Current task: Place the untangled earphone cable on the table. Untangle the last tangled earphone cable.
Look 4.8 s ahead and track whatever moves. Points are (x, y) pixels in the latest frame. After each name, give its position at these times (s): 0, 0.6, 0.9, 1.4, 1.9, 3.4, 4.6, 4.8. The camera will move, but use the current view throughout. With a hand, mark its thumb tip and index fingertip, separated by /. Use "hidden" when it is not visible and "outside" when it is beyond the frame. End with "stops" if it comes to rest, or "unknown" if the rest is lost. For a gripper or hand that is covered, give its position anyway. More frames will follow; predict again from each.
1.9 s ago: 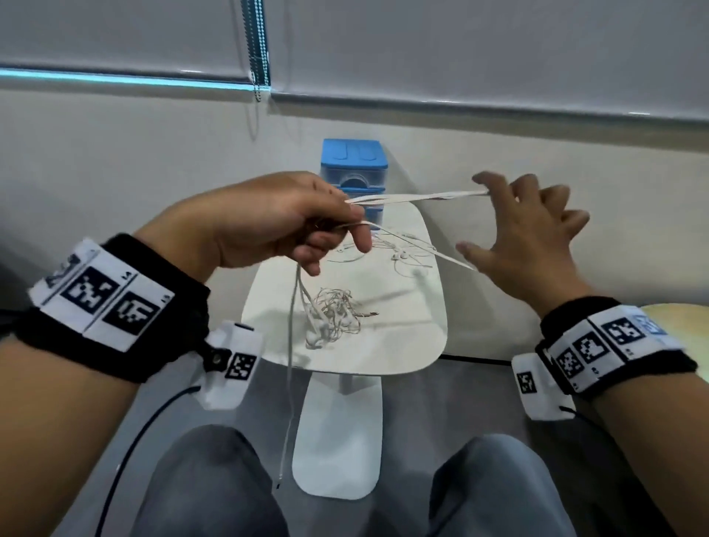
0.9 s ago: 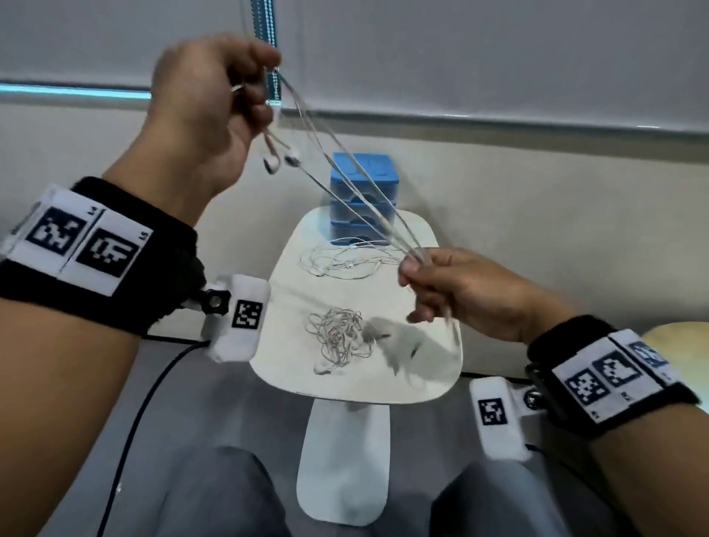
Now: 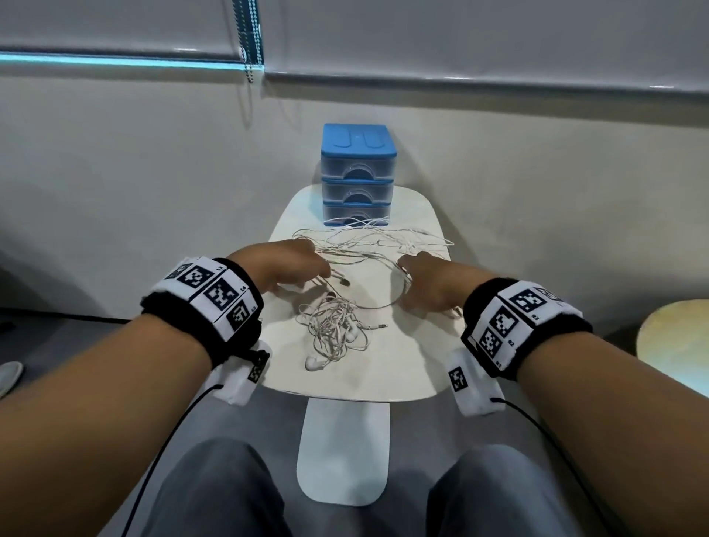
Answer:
knotted white earphone bundle: (333, 328) (333, 328) (358, 340) (361, 349) (371, 361) (348, 348) (364, 349) (373, 355)
left hand: (327, 272)/(319, 272) (349, 304)/(330, 295) (359, 335)/(351, 327) (357, 335)/(371, 333) (366, 348)/(382, 339) (358, 350)/(355, 310) (371, 335)/(367, 295) (379, 330)/(384, 310)
right hand: (402, 303)/(404, 274) (373, 318)/(377, 309) (390, 348)/(378, 339) (393, 362)/(396, 333) (405, 362)/(404, 366) (365, 315)/(359, 305) (396, 304)/(406, 306) (399, 303)/(408, 302)

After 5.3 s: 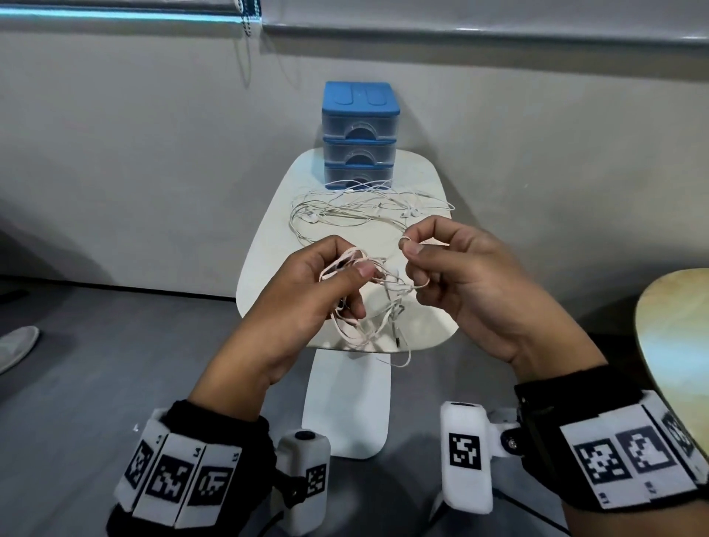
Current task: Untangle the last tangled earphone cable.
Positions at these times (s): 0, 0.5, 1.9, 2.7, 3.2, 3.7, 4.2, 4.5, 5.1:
knotted white earphone bundle: (371, 299) (372, 299) (338, 286) (348, 284) (353, 286) (365, 307) (345, 291) (363, 276) (354, 269)
left hand: (373, 270)/(366, 275) (372, 279)/(359, 272) (335, 258)/(329, 246) (350, 256)/(356, 256) (374, 277)/(367, 266) (381, 297)/(377, 284) (362, 264)/(357, 276) (371, 252)/(365, 271) (365, 258)/(360, 274)
right hand: (402, 249)/(408, 248) (379, 265)/(380, 265) (413, 294)/(429, 319) (358, 308)/(365, 321) (371, 313)/(368, 319) (395, 266)/(395, 278) (385, 222)/(376, 259) (435, 156)/(421, 172) (432, 161)/(406, 166)

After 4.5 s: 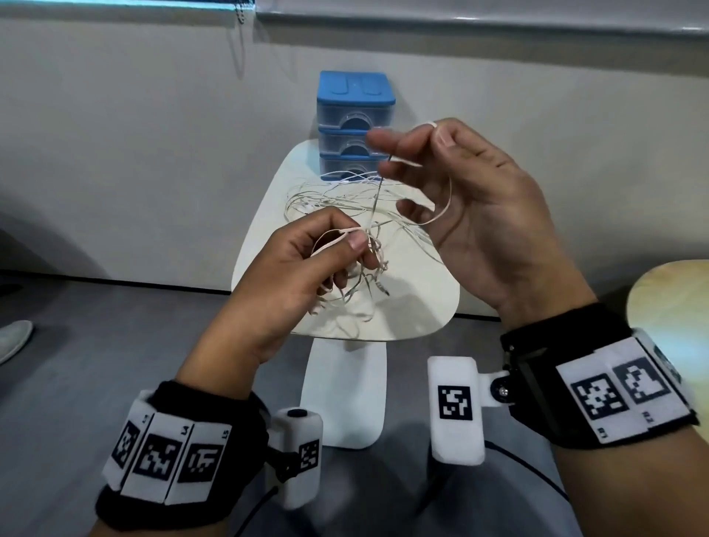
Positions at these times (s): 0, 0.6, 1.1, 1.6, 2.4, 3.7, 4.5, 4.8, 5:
knotted white earphone bundle: (358, 264) (349, 256) (338, 253) (344, 264) (357, 264) (337, 265) (357, 250) (349, 259) (353, 261)
left hand: (366, 239)/(360, 258) (359, 246)/(355, 262) (344, 236)/(334, 250) (345, 240)/(336, 251) (373, 261)/(372, 254) (327, 187)/(331, 207) (386, 230)/(386, 236) (365, 225)/(366, 226) (365, 222)/(353, 228)
right hand: (429, 142)/(415, 158) (426, 146)/(400, 151) (450, 132)/(423, 157) (386, 222)/(397, 248) (368, 204)/(366, 225) (372, 257)/(373, 262) (445, 100)/(445, 108) (400, 191)/(420, 124) (367, 232)/(362, 200)

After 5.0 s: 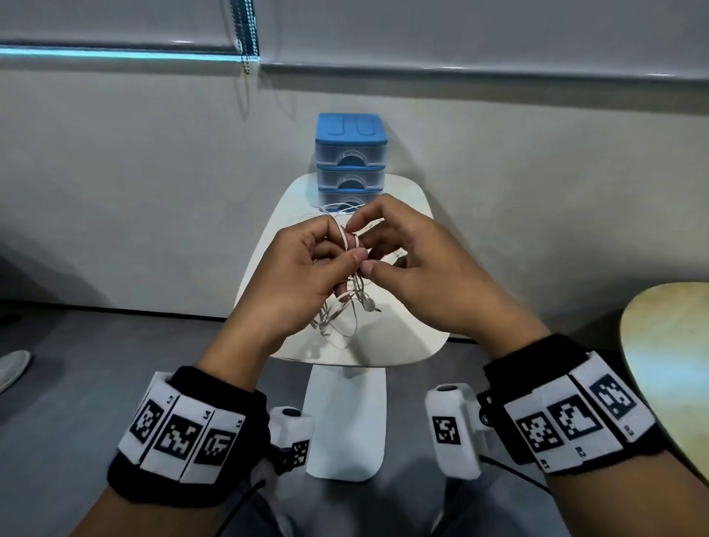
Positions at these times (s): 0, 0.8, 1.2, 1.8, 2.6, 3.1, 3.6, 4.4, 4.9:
knotted white earphone bundle: (349, 290) (349, 271) (349, 283) (344, 303) (337, 307) (340, 308) (338, 294) (335, 273) (335, 268)
left hand: (359, 254)/(348, 259) (358, 244)/(352, 246) (359, 244)/(357, 244) (367, 270)/(374, 279) (349, 262)/(362, 294) (357, 279)/(355, 296) (358, 268)/(358, 274) (329, 239)/(356, 247) (322, 233)/(307, 191)
right hand: (361, 263)/(356, 235) (422, 201)/(434, 206) (383, 227)/(396, 219) (420, 256)/(401, 246) (389, 229)/(385, 247) (478, 150)/(463, 164) (494, 156)/(501, 170) (456, 157)/(443, 174) (372, 220)/(371, 218)

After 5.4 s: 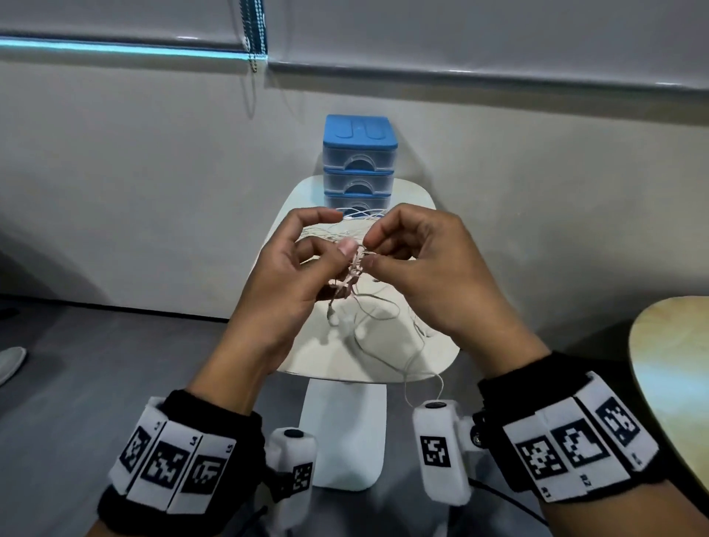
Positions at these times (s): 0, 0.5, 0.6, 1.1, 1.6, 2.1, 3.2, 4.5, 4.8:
knotted white earphone bundle: (357, 282) (377, 284) (379, 282) (379, 284) (378, 292) (385, 270) (380, 270) (359, 282) (359, 282)
left hand: (353, 247)/(347, 219) (369, 270)/(366, 263) (365, 268)/(361, 261) (367, 263)/(355, 256) (357, 276)/(354, 269) (365, 263)/(356, 256) (363, 248)/(339, 243) (360, 257)/(335, 254) (368, 254)/(344, 252)
right hand: (362, 264)/(369, 251) (382, 262)/(392, 251) (386, 246)/(393, 248) (381, 270)/(383, 270) (379, 268)/(388, 272) (408, 227)/(417, 235) (441, 177)/(446, 196) (441, 181)/(447, 197) (432, 180)/(463, 194)

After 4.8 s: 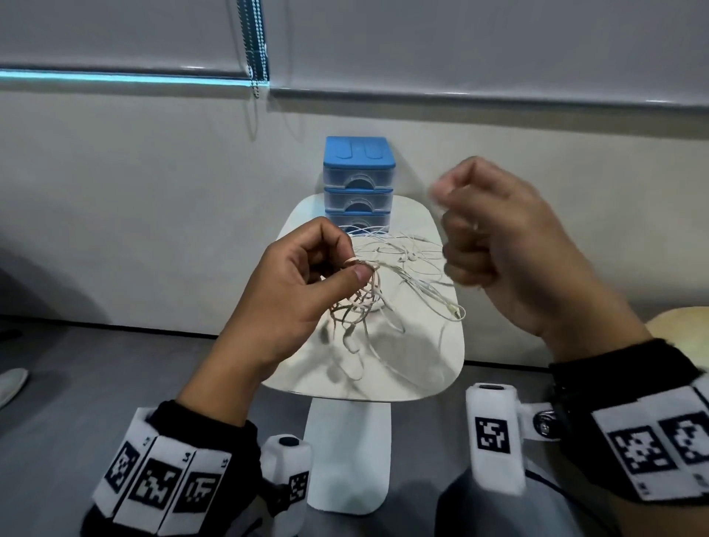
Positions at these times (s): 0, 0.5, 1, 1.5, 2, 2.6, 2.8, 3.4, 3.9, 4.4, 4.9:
knotted white earphone bundle: (360, 301) (361, 304) (353, 304) (381, 287) (364, 302) (374, 296) (361, 295) (376, 299) (371, 294) (369, 296) (325, 293)
left hand: (368, 274)/(345, 272) (362, 283)/(340, 279) (358, 276)/(343, 273) (359, 276)/(345, 271) (359, 275)/(362, 270) (362, 265)/(360, 267) (360, 262)/(360, 259) (367, 282)/(352, 268) (359, 272)/(361, 257) (353, 272)/(353, 270) (316, 233)/(322, 237)
right hand: (428, 201)/(459, 214) (476, 184)/(482, 201) (376, 278)/(376, 286) (403, 252)/(411, 259) (387, 277)/(387, 285) (383, 264)/(388, 278) (376, 270)/(382, 287) (391, 269)/(397, 289) (397, 257)/(405, 283) (402, 258)/(400, 280) (426, 297)/(418, 295)

